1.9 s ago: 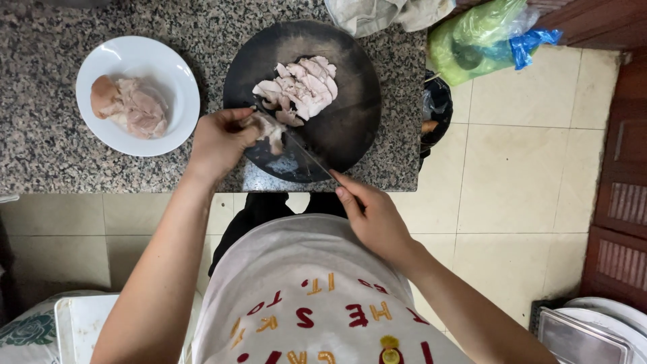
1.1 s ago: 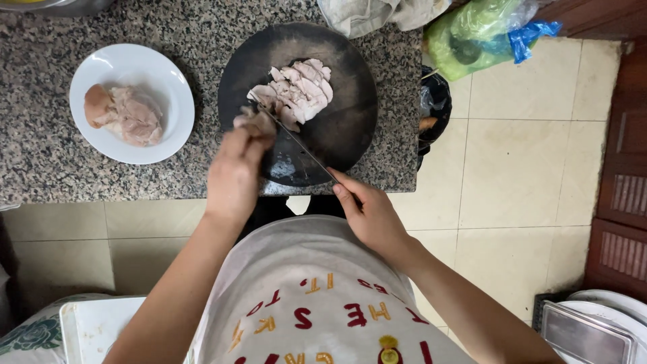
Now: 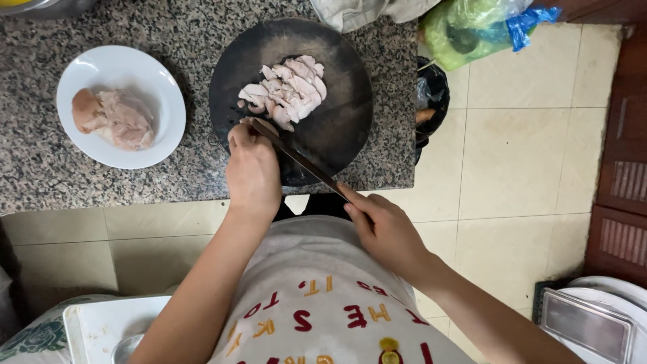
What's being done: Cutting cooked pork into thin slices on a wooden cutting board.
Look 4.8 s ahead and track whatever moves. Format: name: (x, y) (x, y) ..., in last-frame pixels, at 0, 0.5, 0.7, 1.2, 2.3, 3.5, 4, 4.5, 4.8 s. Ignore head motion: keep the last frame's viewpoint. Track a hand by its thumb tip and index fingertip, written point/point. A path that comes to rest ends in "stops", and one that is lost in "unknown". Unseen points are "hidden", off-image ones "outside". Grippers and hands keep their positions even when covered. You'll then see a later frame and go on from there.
kitchen knife: (301, 162) (242, 114) (255, 122) (266, 127) (280, 144) (294, 158) (256, 120) stops
right hand: (348, 211)/(341, 183) (289, 154)/(282, 134) (298, 162)/(291, 142) (307, 171)/(303, 150) (315, 185)/(307, 163) (334, 207)/(327, 178) (295, 167)/(292, 143) stops

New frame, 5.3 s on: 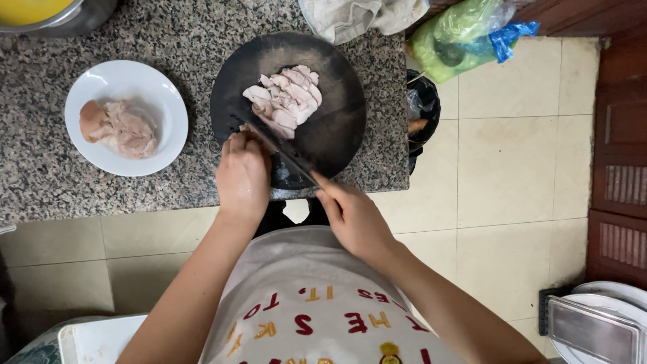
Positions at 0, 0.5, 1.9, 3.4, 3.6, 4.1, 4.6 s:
kitchen knife: (281, 152) (262, 143) (278, 150) (275, 150) (283, 143) (269, 137) (273, 123)
left hand: (255, 157)/(255, 148) (254, 161)/(252, 151) (263, 151)/(259, 141) (255, 156)/(253, 146) (256, 157)/(243, 133) (256, 154)/(229, 124) (264, 148)/(238, 124)
right hand: (320, 194)/(312, 169) (300, 187)/(294, 165) (310, 186)/(303, 163) (313, 191)/(308, 175) (314, 176)/(310, 158) (301, 180)/(296, 160) (308, 176)/(303, 155)

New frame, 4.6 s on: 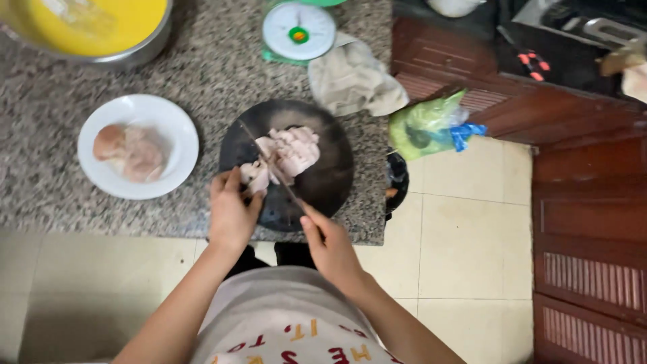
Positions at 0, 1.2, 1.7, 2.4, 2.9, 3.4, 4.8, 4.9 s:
kitchen knife: (276, 170) (280, 197) (283, 191) (271, 197) (249, 169) (273, 186) (259, 182) (257, 181)
left hand: (260, 192)/(238, 168) (265, 196)/(246, 169) (241, 198)/(229, 165) (255, 195)/(245, 178) (254, 194)/(235, 163) (246, 195)/(220, 157) (248, 185)/(244, 182) (247, 185)/(242, 182)
right hand: (302, 220)/(299, 201) (321, 241)/(316, 220) (318, 237)/(311, 218) (306, 241)/(302, 219) (280, 210)/(276, 193) (303, 226)/(297, 209) (293, 221)/(289, 204) (293, 221)/(288, 204)

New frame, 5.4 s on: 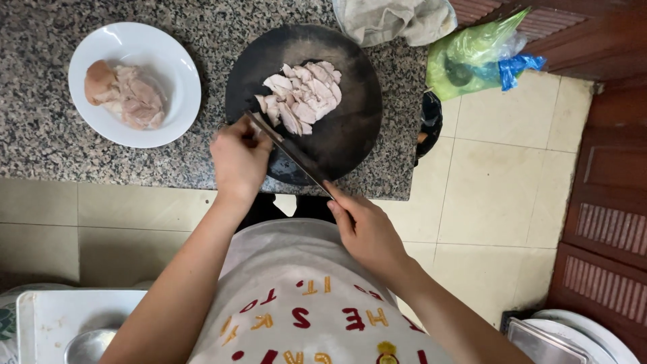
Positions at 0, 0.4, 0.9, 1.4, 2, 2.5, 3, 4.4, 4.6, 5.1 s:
kitchen knife: (293, 157) (287, 150) (269, 137) (276, 143) (252, 115) (283, 149) (283, 151) (273, 141) (259, 124) (253, 110)
small piece of cooked pork: (255, 129) (253, 126) (253, 127) (254, 126) (254, 126) (255, 128) (255, 126) (255, 127) (255, 126) (252, 116)
left hand: (261, 133)/(256, 122) (263, 129)/(258, 125) (268, 135)/(256, 122) (271, 138)/(254, 119) (264, 140)/(252, 118) (264, 134)/(262, 135) (265, 129)/(258, 126) (265, 135)/(253, 124) (264, 133)/(251, 118) (257, 122)/(249, 107)
right hand: (331, 206)/(325, 181) (322, 201)/(318, 177) (302, 187)/(299, 164) (305, 191)/(302, 167) (287, 163)/(284, 143) (320, 201)/(315, 175) (320, 205)/(315, 180) (308, 191)/(306, 168) (293, 174)/(291, 150) (287, 160)/(285, 139)

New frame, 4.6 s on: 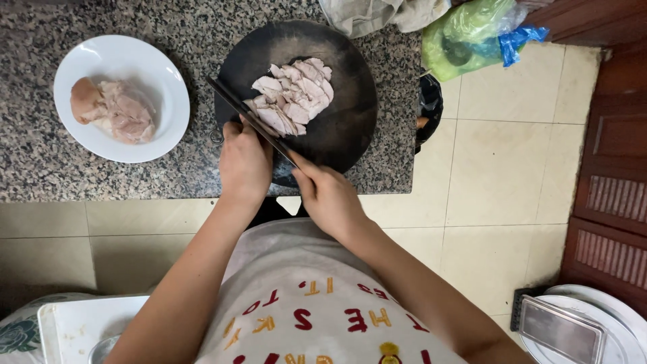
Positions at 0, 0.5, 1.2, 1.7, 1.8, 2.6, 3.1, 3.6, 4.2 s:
kitchen knife: (257, 125) (249, 111) (267, 122) (271, 138) (259, 127) (271, 134) (277, 152) (277, 152) (251, 123)
small piece of cooked pork: (253, 126) (250, 117) (242, 106) (251, 120) (250, 119) (255, 128) stops
left hand: (263, 134)/(248, 119) (254, 123)/(245, 107) (244, 119)/(228, 114) (253, 130)/(250, 124) (252, 131)/(250, 122) (252, 137)/(249, 125) (255, 133)/(244, 126) (254, 136)/(239, 108) (256, 136)/(247, 121)
right hand: (294, 174)/(290, 150) (287, 160)/(284, 139) (301, 167)/(297, 149) (302, 183)/(298, 161) (295, 173)/(290, 154) (303, 182)/(299, 163) (313, 204)/(308, 181) (315, 203)/(312, 183) (288, 171)/(284, 154)

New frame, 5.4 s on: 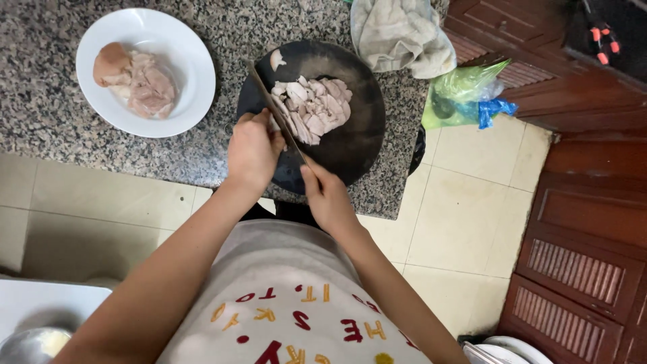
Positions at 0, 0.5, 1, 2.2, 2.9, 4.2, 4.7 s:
kitchen knife: (280, 117) (302, 144) (311, 148) (322, 144) (288, 144) (314, 131) (315, 131)
large pork chunk with skin: (134, 80) (134, 80) (134, 80) (134, 80) (151, 90) (235, 98) (244, 141)
left hand: (275, 136)/(268, 111) (288, 144)/(263, 90) (289, 135)/(275, 83) (222, 75)/(230, 56) (130, 94)/(121, 75) (198, 91)/(209, 110) (227, 113)/(243, 109)
right hand: (303, 168)/(300, 152) (327, 193)/(319, 183) (330, 199)/(327, 186) (336, 201)/(326, 190) (314, 190)/(307, 179) (328, 186)/(321, 172) (329, 191)/(323, 176)

